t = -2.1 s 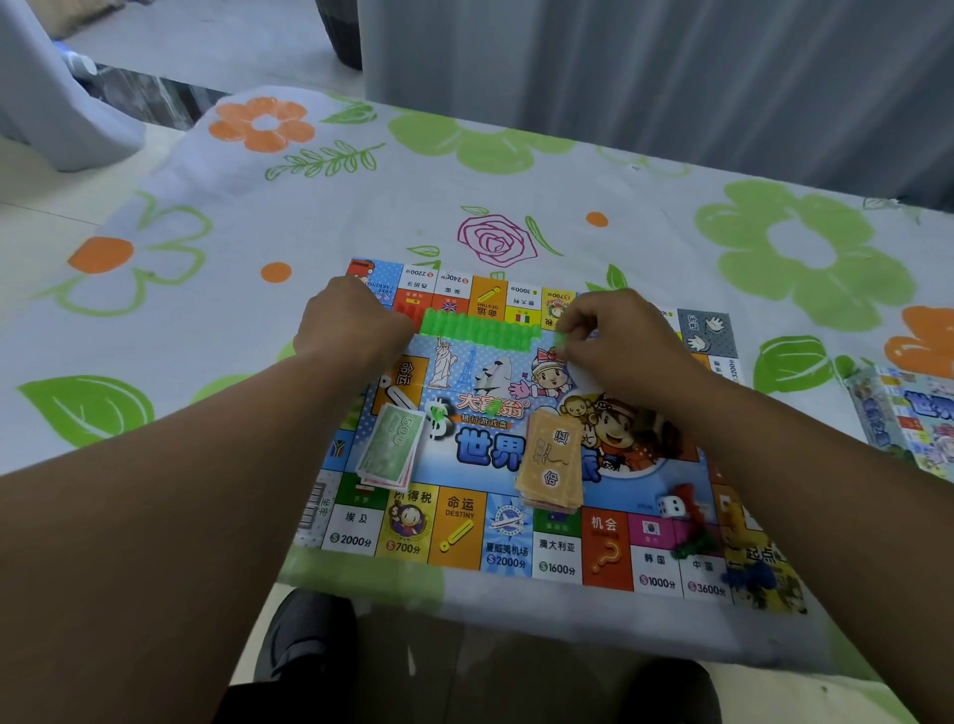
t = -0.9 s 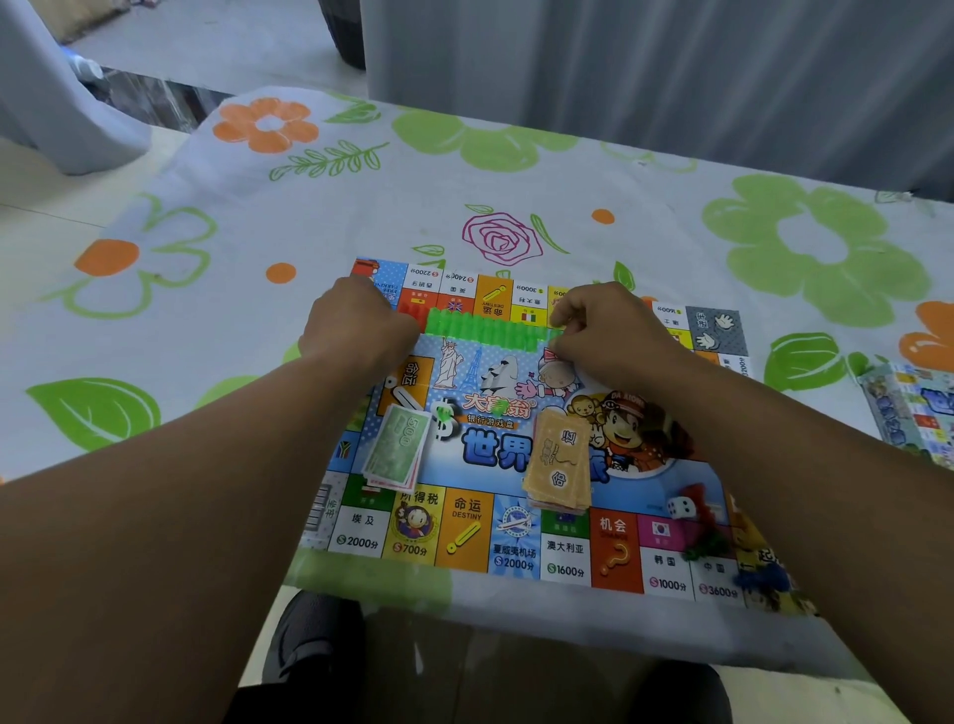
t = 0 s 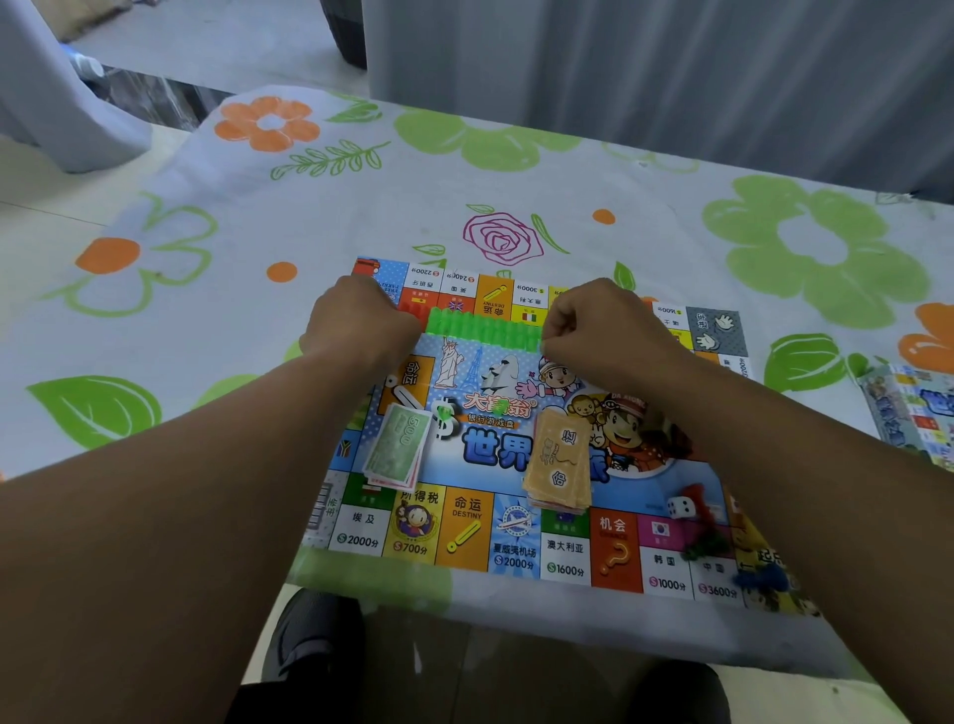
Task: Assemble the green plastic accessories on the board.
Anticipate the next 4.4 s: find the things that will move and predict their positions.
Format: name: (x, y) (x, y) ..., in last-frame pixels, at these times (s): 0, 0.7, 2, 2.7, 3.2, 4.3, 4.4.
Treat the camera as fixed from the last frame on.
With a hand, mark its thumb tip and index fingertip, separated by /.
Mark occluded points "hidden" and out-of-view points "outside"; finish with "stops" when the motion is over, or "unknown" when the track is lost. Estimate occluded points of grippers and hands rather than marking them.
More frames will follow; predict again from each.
small green plastic house: hidden hidden (562, 369) (571, 367) (548, 370) (543, 347) (542, 346)
right hand: (555, 342)/(549, 349) (526, 349)/(527, 355) (555, 377)/(558, 362) (575, 375)/(573, 365) (549, 372)/(544, 366) (537, 353)/(548, 339) (536, 350)/(549, 337)

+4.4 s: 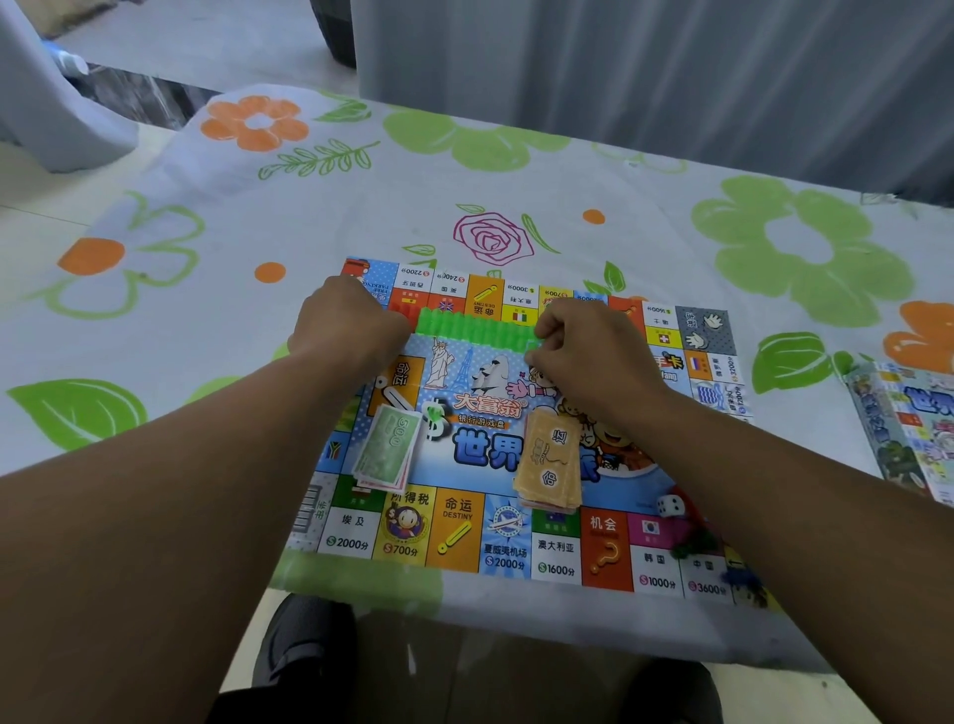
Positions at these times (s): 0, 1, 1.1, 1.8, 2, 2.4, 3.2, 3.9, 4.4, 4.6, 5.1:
small green plastic house: (434, 412) (434, 412) (434, 412) (434, 412) (434, 412) (434, 412) (434, 412) (438, 408) (548, 372) (561, 374) (541, 344)
right hand: (527, 350)/(539, 337) (514, 346)/(540, 331) (510, 347)/(538, 331) (506, 343)/(541, 333) (502, 343)/(542, 333) (490, 339)/(533, 334) (545, 349)/(557, 354) (442, 407)/(435, 402) (553, 369)/(557, 367) (555, 375)/(563, 363) (534, 351)/(551, 348)

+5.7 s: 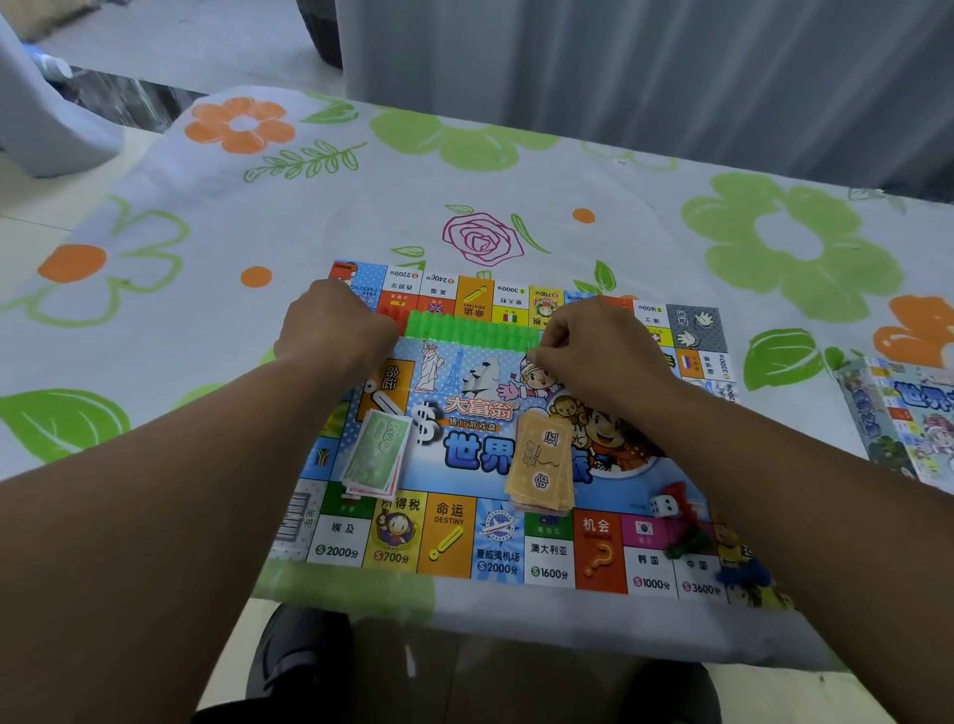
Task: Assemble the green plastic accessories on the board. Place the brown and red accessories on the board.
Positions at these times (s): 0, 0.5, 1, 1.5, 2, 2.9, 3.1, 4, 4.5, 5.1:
brown plastic building: (642, 423) (642, 423) (642, 423) (642, 423) (642, 423) (671, 372) (687, 363) (673, 349) stops
dark red plastic building: (660, 436) (660, 436) (660, 436) (660, 436) (660, 436) (660, 436) (660, 436) (660, 436) (665, 441) (645, 375)
left hand: (381, 328)/(374, 320) (378, 328)/(375, 323) (376, 329)/(373, 324) (371, 324)/(361, 312) (353, 323)/(357, 307) (484, 283)/(503, 264) (573, 299)/(590, 280) (639, 357)/(660, 345) (614, 328)/(634, 325) (634, 372)/(625, 372)
right hand: (529, 347)/(546, 358) (518, 345)/(549, 361) (556, 342)/(564, 358) (596, 334)/(599, 352) (640, 344)/(646, 358) (649, 349)/(665, 351) (677, 347)/(686, 339) (682, 362)/(670, 334) (646, 425)/(673, 416) (615, 405)/(668, 404)

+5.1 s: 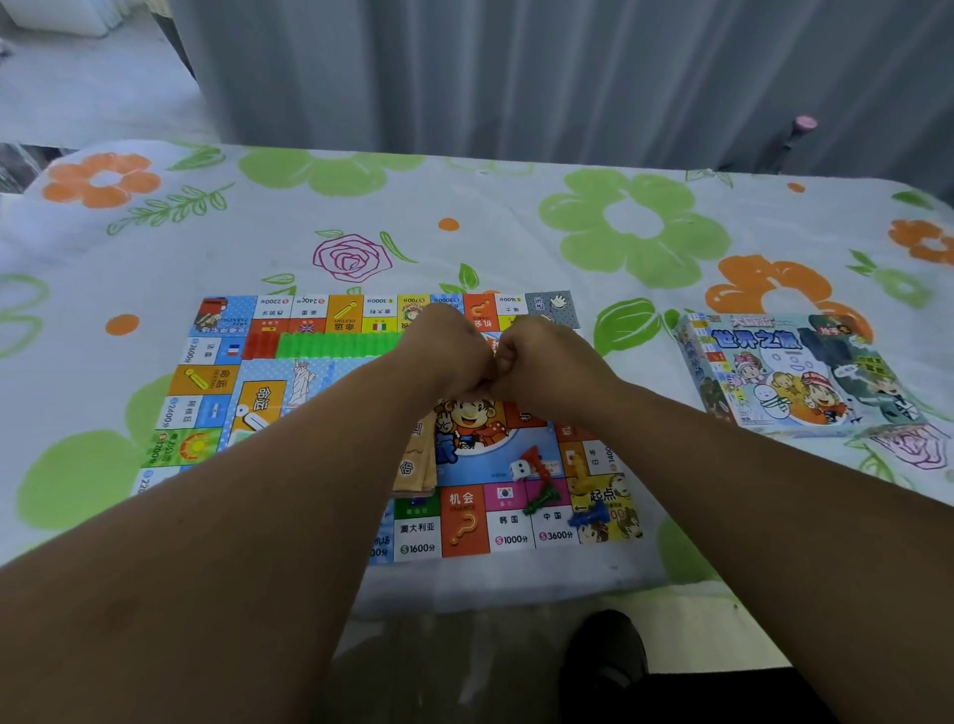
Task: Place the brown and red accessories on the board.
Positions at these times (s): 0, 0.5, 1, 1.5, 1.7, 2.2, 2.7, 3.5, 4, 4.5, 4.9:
dark red plastic building: (493, 358) (494, 351) (494, 344) stops
white die: (522, 469) (522, 469) (522, 469) (522, 469) (522, 469) (522, 469) (498, 416) (462, 333) (449, 342) stops
left hand: (485, 358)/(483, 359) (488, 345)/(492, 333) (487, 345)/(488, 322) (483, 342)/(490, 321) (478, 344)/(489, 320) (480, 337)/(484, 309) (423, 335)/(438, 311) (375, 321)/(388, 298) (350, 318)/(363, 295) (353, 318)/(365, 296) (373, 309)/(388, 290)
right hand: (475, 389)/(515, 381) (525, 377)/(544, 375) (551, 372)/(571, 373) (546, 366)/(567, 367) (544, 367)/(566, 368) (537, 403)/(550, 397) (519, 482)/(512, 459) (466, 335)/(462, 323) (456, 347)/(447, 330) (464, 340)/(447, 320) (503, 307)/(491, 296)

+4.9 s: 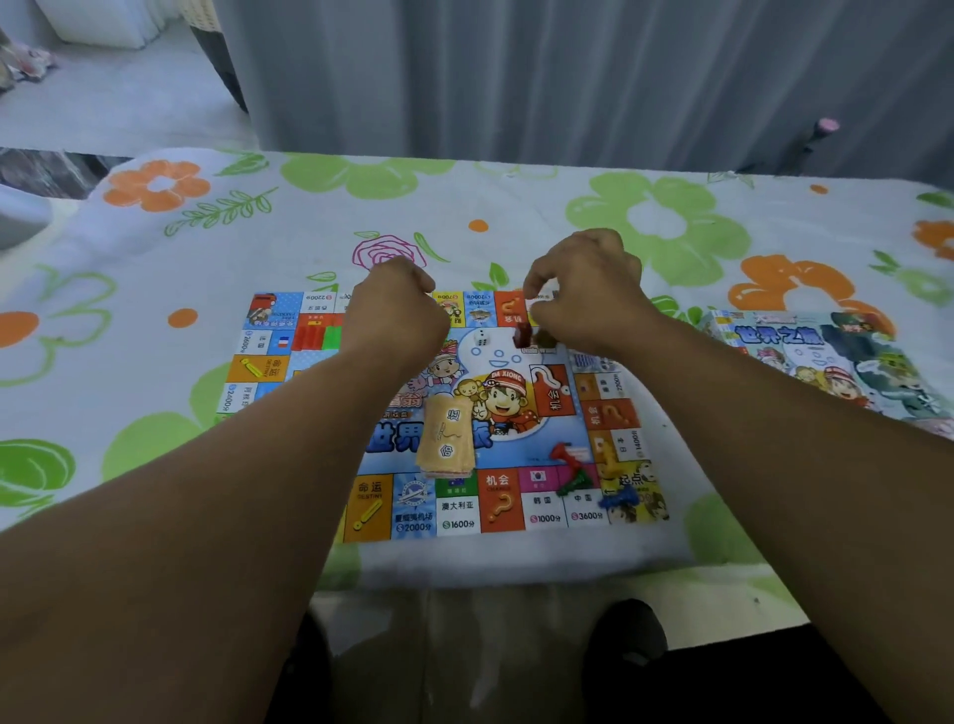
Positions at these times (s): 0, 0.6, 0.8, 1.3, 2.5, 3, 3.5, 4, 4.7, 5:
yellow pawn: (607, 455) (607, 455) (607, 455) (607, 462) (635, 471) (634, 475) (632, 479) stops
blue pawn: (620, 497) (620, 497) (620, 497) (620, 497) (620, 497) (611, 503) (610, 484) (660, 495) (656, 507) (654, 505)
left hand: (417, 303)/(430, 286) (509, 398)/(514, 373) (539, 444)/(545, 430) (547, 422)/(545, 406) (575, 405)/(545, 398) (567, 401)/(534, 394) (569, 396)/(538, 382) (584, 411)/(547, 391) (586, 404)/(547, 388) (590, 407)/(552, 385)
right hand: (537, 302)/(525, 292) (619, 418)/(607, 424) (641, 442)/(631, 444) (598, 440)/(614, 437) (656, 483)/(646, 466) (622, 509)/(615, 465) (615, 498)/(591, 463) (678, 508)/(679, 494) (663, 512)/(669, 501) (661, 514)/(671, 507)

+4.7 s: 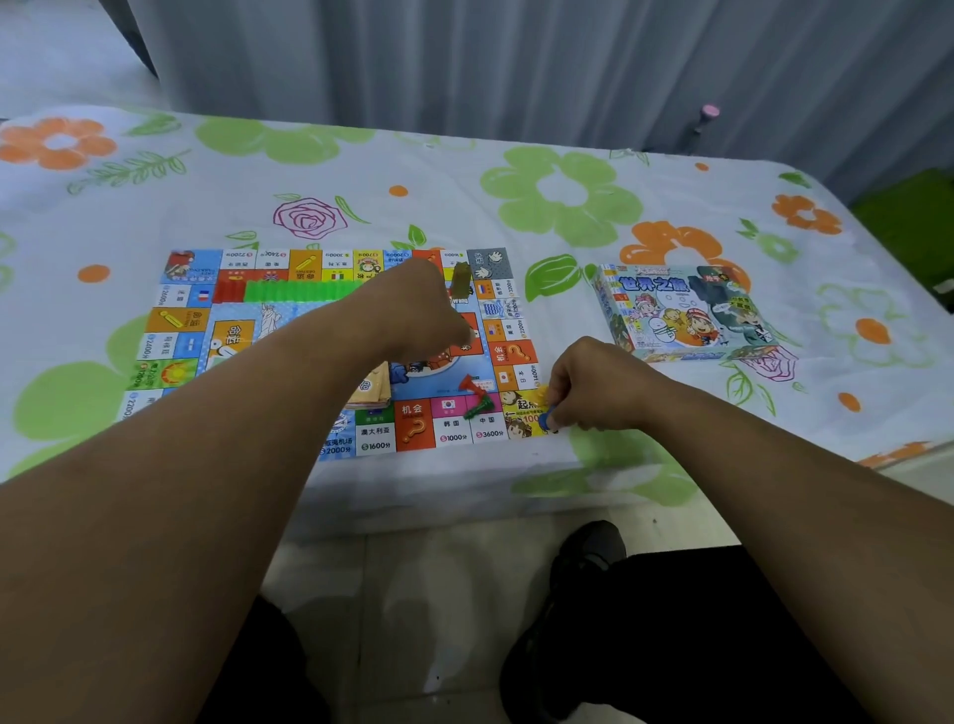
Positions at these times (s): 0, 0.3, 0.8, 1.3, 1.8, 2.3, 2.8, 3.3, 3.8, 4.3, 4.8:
green pawn: (479, 406) (479, 406) (479, 406) (476, 411) (506, 360) (518, 392) (516, 399) stops
red pawn: (473, 387) (473, 387) (473, 387) (473, 387) (473, 387) (473, 387) (473, 387) (466, 370) (508, 400) (525, 422) (525, 421)
left hand: (475, 328)/(446, 320) (479, 331)/(451, 317) (477, 332)/(451, 321) (465, 328)/(437, 324) (468, 329)/(441, 320) (468, 327)/(441, 325) (468, 329)/(439, 325) (454, 326)/(427, 325) (463, 335)/(433, 331) stops
right hand: (550, 425)/(555, 414) (549, 426)/(557, 419) (535, 389)/(531, 382) (467, 415)/(453, 390) (511, 375)/(501, 364) (525, 404)/(511, 389) (492, 386)/(493, 375) (474, 371)/(489, 358) (520, 407)/(517, 396) (531, 418)/(531, 411) (521, 419)/(521, 402)

